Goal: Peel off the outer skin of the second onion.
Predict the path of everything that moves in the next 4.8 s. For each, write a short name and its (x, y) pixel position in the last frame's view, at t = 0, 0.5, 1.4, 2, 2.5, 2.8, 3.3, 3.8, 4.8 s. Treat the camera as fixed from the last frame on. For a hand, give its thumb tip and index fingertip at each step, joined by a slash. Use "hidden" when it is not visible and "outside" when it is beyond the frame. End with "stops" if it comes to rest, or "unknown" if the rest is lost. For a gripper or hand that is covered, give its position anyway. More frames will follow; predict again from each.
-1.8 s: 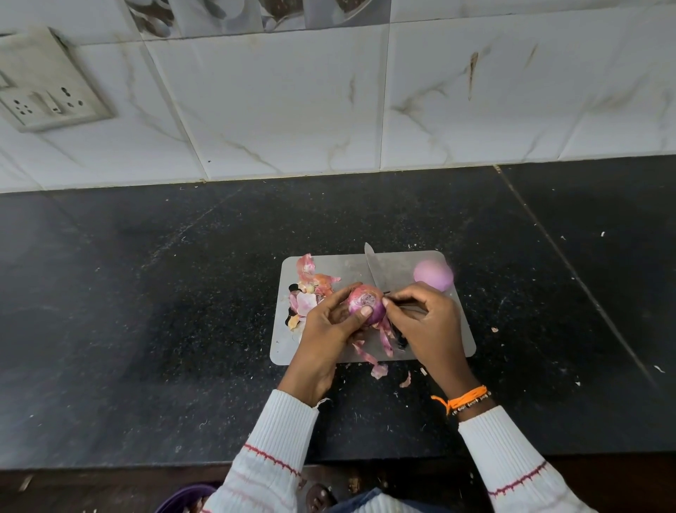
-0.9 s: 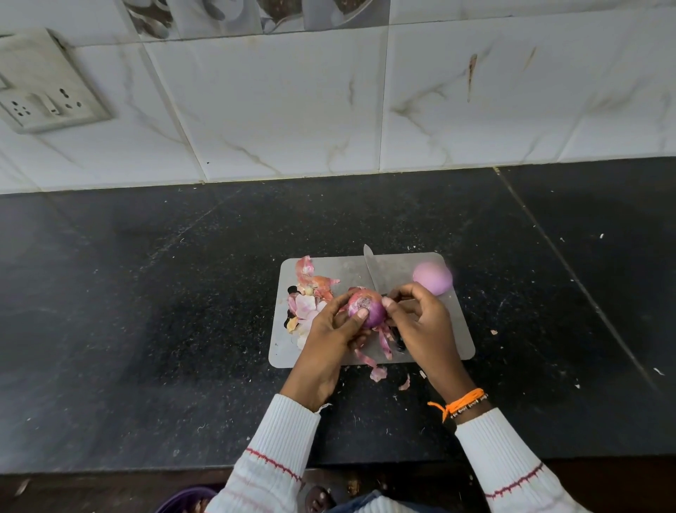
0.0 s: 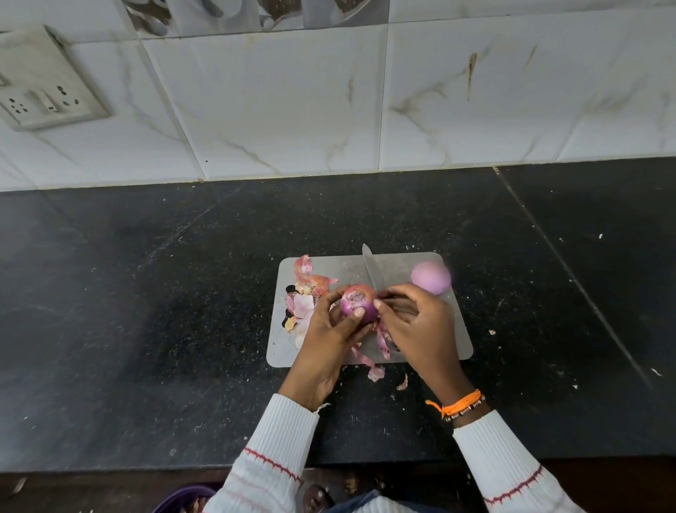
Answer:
left hand: (361, 309)/(356, 288) (351, 299)/(356, 295) (365, 313)/(354, 290) (370, 314)/(360, 293) (365, 309)/(354, 290) (371, 312)/(357, 290) (365, 306)/(361, 287) (372, 309)/(359, 289) (374, 311)/(355, 292)
right hand: (377, 300)/(379, 291) (375, 313)/(377, 305) (377, 304)/(378, 298) (379, 310)/(380, 300) (391, 298)/(385, 291) (382, 303)/(381, 296) (397, 303)/(395, 298) (382, 299)/(384, 291) (381, 303)/(382, 295)

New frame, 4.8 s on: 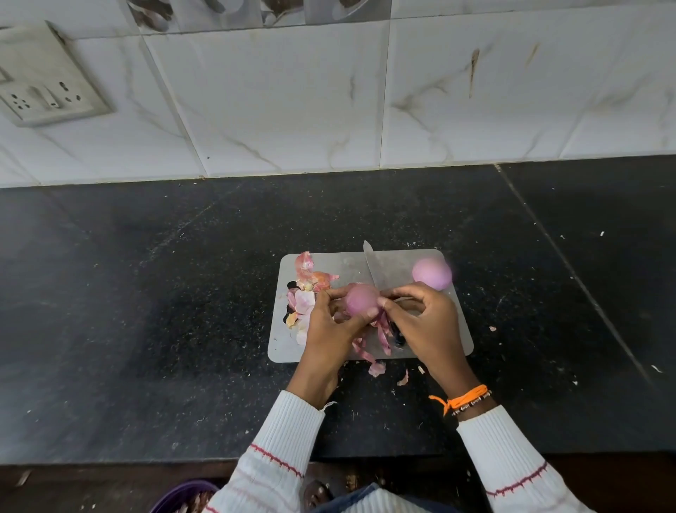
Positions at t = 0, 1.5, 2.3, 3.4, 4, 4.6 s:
partly peeled red onion: (362, 301) (369, 299) (369, 296) (384, 308) (385, 308) (380, 313)
left hand: (375, 307)/(356, 288) (382, 310)/(359, 286) (371, 308)/(359, 283) (367, 307)/(369, 296) (368, 306)/(371, 295) (356, 302)/(359, 297)
right hand: (382, 298)/(383, 291) (389, 295)/(388, 288) (386, 294)/(379, 283) (376, 317)/(381, 288) (377, 320)/(382, 291) (377, 327)/(375, 295)

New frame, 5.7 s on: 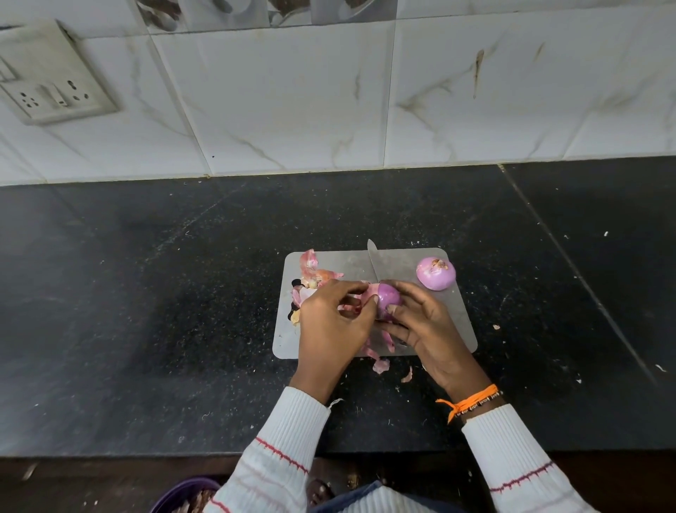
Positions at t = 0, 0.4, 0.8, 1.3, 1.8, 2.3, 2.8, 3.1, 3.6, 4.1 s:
partly peeled red onion: (382, 299) (383, 305) (385, 305) (386, 304) (384, 303) (384, 307) (383, 303) (368, 301) (369, 302) (374, 301)
left hand: (372, 297)/(369, 283) (361, 303)/(366, 295) (370, 303)/(367, 293) (370, 304)/(370, 295) (360, 297)/(366, 290) (354, 302)/(361, 297) (372, 302)/(373, 295) (368, 309)/(364, 288) (383, 313)/(371, 280) (391, 317)/(372, 277)
right hand: (385, 308)/(381, 284) (378, 318)/(379, 288) (383, 314)/(380, 288) (382, 316)/(382, 289) (382, 314)/(381, 288) (376, 324)/(380, 288) (364, 321)/(383, 280) (382, 310)/(380, 285) (383, 301)/(387, 293) (400, 297)/(395, 296)

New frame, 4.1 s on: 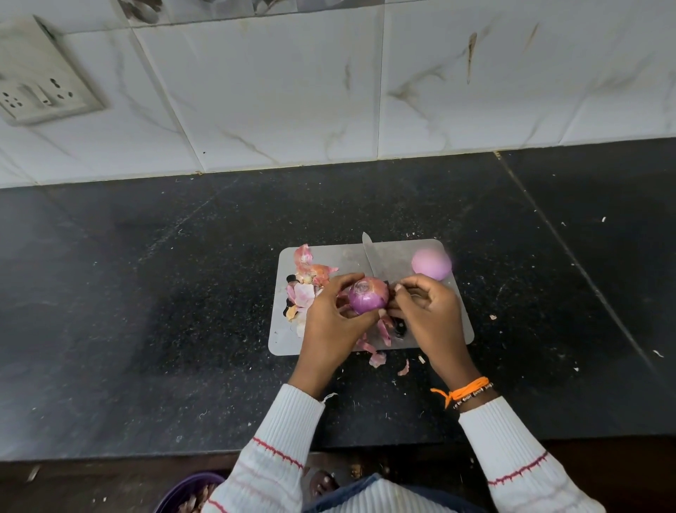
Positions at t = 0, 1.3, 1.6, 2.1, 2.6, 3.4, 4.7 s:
left hand: (385, 311)/(366, 271) (379, 320)/(366, 277) (376, 319)/(361, 278) (369, 313)/(351, 278) (372, 327)/(363, 282) (370, 316)/(365, 277) (380, 322)/(365, 282)
right hand: (395, 291)/(390, 289) (390, 302)/(385, 294) (381, 290)/(383, 293) (395, 307)/(387, 304) (375, 295)/(374, 283) (375, 302)/(381, 297) (392, 294)/(385, 288)

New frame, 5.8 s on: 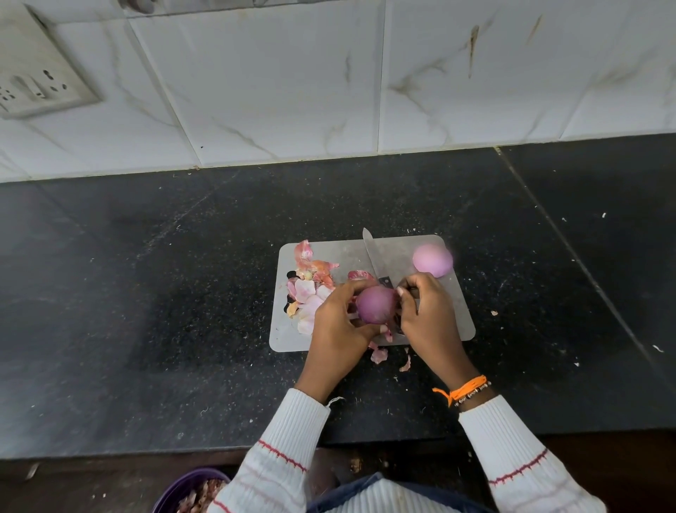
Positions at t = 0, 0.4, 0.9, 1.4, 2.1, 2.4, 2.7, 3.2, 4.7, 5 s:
partly peeled red onion: (376, 305) (372, 300) (363, 298) (365, 299) (366, 296) (364, 295) (363, 290) (366, 294) (370, 306) (368, 306)
left hand: (384, 327)/(379, 284) (374, 326)/(380, 282) (382, 314)/(370, 270) (381, 316)/(362, 278) (383, 310)/(363, 276) (380, 312)/(363, 276) (375, 309)/(364, 273) (384, 313)/(361, 276) (391, 325)/(366, 287) (392, 324)/(365, 287)
right hand: (402, 288)/(399, 286) (407, 300)/(395, 292) (388, 291)/(383, 280) (383, 298)/(384, 290) (382, 291)/(382, 282) (383, 288)/(384, 282) (391, 295)/(394, 291) (379, 290)/(381, 284) (389, 306)/(388, 298) (382, 304)/(386, 298)

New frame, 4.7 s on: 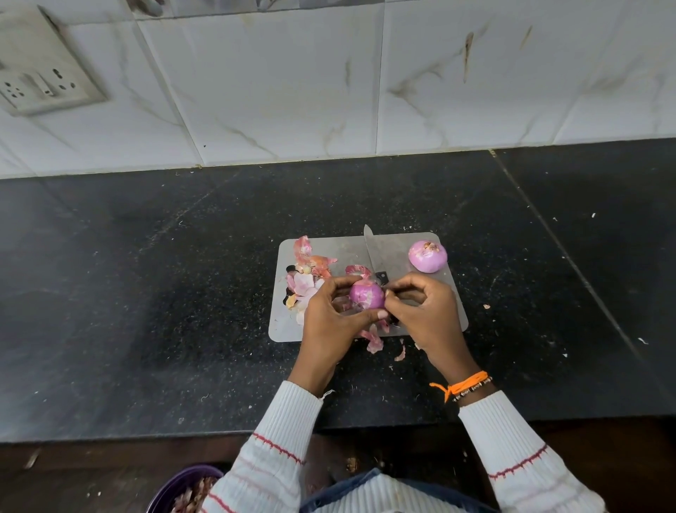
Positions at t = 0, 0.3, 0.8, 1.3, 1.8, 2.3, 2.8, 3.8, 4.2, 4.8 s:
left hand: (387, 313)/(363, 278) (387, 312)/(362, 278) (387, 311)/(362, 277) (376, 299)/(363, 272) (382, 309)/(375, 267) (380, 310)/(376, 266) (378, 312)/(374, 269) (374, 309)/(360, 268) (378, 307)/(362, 268) (380, 305)/(365, 268)
right hand: (385, 296)/(383, 288) (378, 293)/(381, 286) (396, 288)/(388, 283) (388, 288)/(391, 285) (398, 282)/(398, 298) (378, 292)/(380, 280) (385, 290)/(382, 281) (391, 283)/(378, 276) (374, 286)/(374, 276) (388, 279)/(384, 270)

